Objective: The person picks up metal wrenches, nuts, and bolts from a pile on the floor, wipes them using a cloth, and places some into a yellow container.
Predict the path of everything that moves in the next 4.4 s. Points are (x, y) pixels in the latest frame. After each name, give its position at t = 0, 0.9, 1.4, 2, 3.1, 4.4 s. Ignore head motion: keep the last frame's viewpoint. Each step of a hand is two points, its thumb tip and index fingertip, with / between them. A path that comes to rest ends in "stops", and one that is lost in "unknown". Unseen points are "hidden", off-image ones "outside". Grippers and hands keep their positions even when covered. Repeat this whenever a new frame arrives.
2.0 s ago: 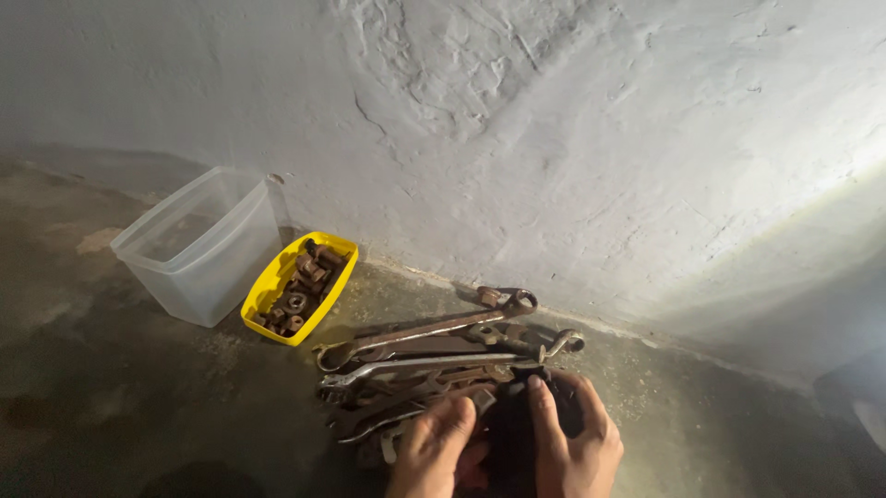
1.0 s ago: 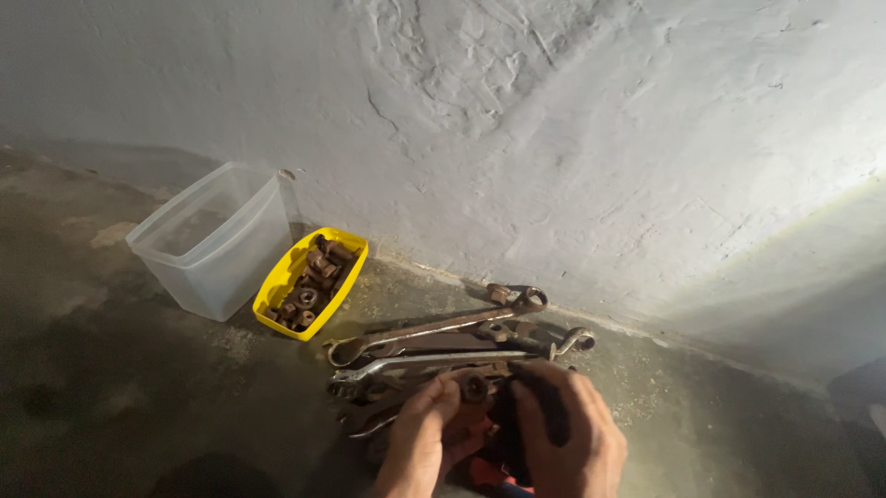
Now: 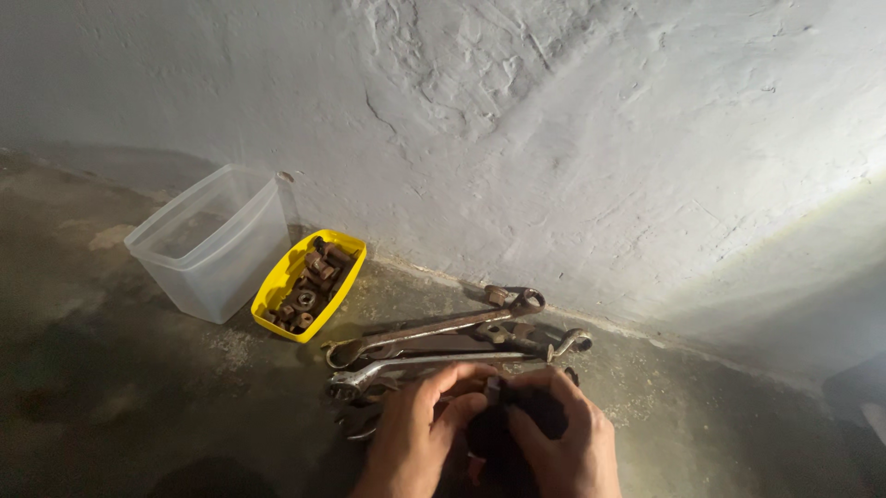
black cloth: (507, 429) (496, 448) (506, 412) (485, 432) (490, 452) (505, 421)
steel hex nut: (493, 390) (492, 400) (482, 380) (471, 355) (498, 398) (467, 371)
left hand: (478, 399)/(484, 369) (485, 414)/(496, 374) (461, 372)/(478, 399) (456, 363)/(469, 329) (482, 415)/(501, 381) (449, 350)/(472, 384)
right hand: (512, 413)/(516, 382) (506, 412)/(511, 398) (512, 407)/(523, 386) (529, 396)/(528, 374) (507, 403)/(510, 405) (508, 409)/(518, 385)

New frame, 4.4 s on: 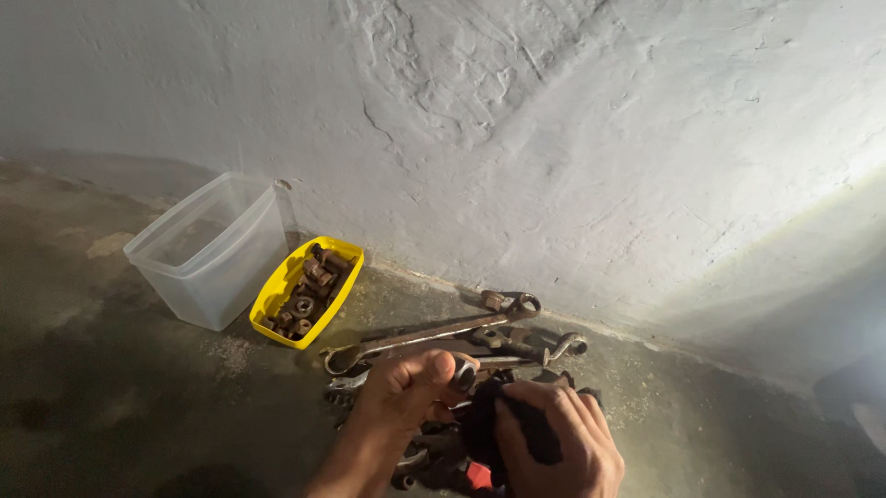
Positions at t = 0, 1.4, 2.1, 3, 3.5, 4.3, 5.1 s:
black cloth: (501, 422) (471, 446) (499, 436) (473, 447) (492, 443) (476, 442) (491, 434)
steel hex nut: (464, 373) (475, 364) (477, 368) (493, 389) (479, 387) (462, 371) (480, 379)
left hand: (446, 353)/(469, 386) (461, 368)/(475, 335) (468, 385)/(478, 343) (469, 401)/(493, 377) (474, 394)/(491, 392) (441, 352)/(475, 361) (477, 392)/(490, 370)
right hand: (504, 410)/(514, 387) (517, 420)/(501, 401) (498, 395)/(511, 379) (512, 417)/(499, 391) (482, 424)/(490, 399) (506, 406)/(511, 378) (483, 415)/(487, 388)

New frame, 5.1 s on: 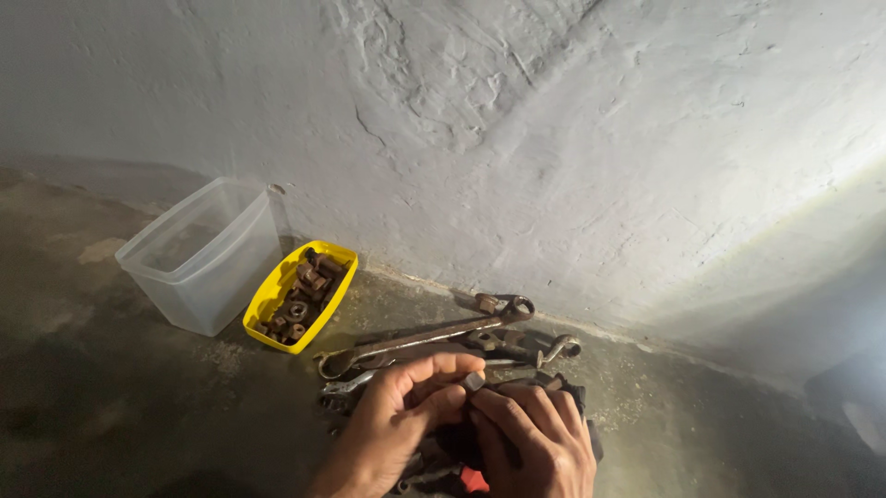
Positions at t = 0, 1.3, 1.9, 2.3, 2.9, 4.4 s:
black cloth: (485, 436) (474, 430) (386, 387) (398, 399) (401, 400) (431, 422)
steel hex nut: (473, 380) (455, 404) (363, 351) (351, 362) hidden hidden
left hand: (470, 394)/(483, 372) (457, 416)/(474, 390) (372, 361)/(370, 338) (361, 365)/(352, 343) (309, 293)/(319, 276) (472, 305)/(482, 288)
right hand: (476, 416)/(480, 390) (479, 418)/(480, 380) (380, 370)/(381, 349) (364, 367)/(372, 356) (354, 366)/(379, 356) (400, 414)/(431, 372)

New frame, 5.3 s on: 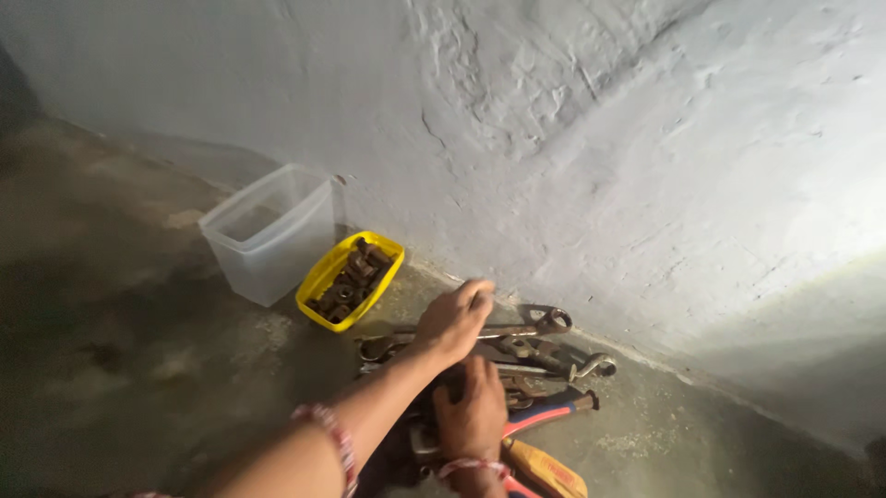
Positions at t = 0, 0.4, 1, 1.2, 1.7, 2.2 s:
black cloth: (443, 394) (488, 380) (506, 378) (536, 401) (514, 438) (572, 422)
rusty brown nut: (479, 300) (427, 360) (443, 354) (458, 359) (490, 400) (472, 373)
left hand: (488, 302)/(482, 283) (444, 373)/(439, 346) (453, 358)/(461, 344) (467, 371)/(467, 362) (500, 418)/(503, 387) (494, 391)/(492, 359)
right hand: (442, 390)/(461, 360) (492, 377)/(506, 355) (520, 350)/(536, 338) (549, 383)/(571, 363) (522, 402)/(524, 381) (579, 387)/(593, 371)

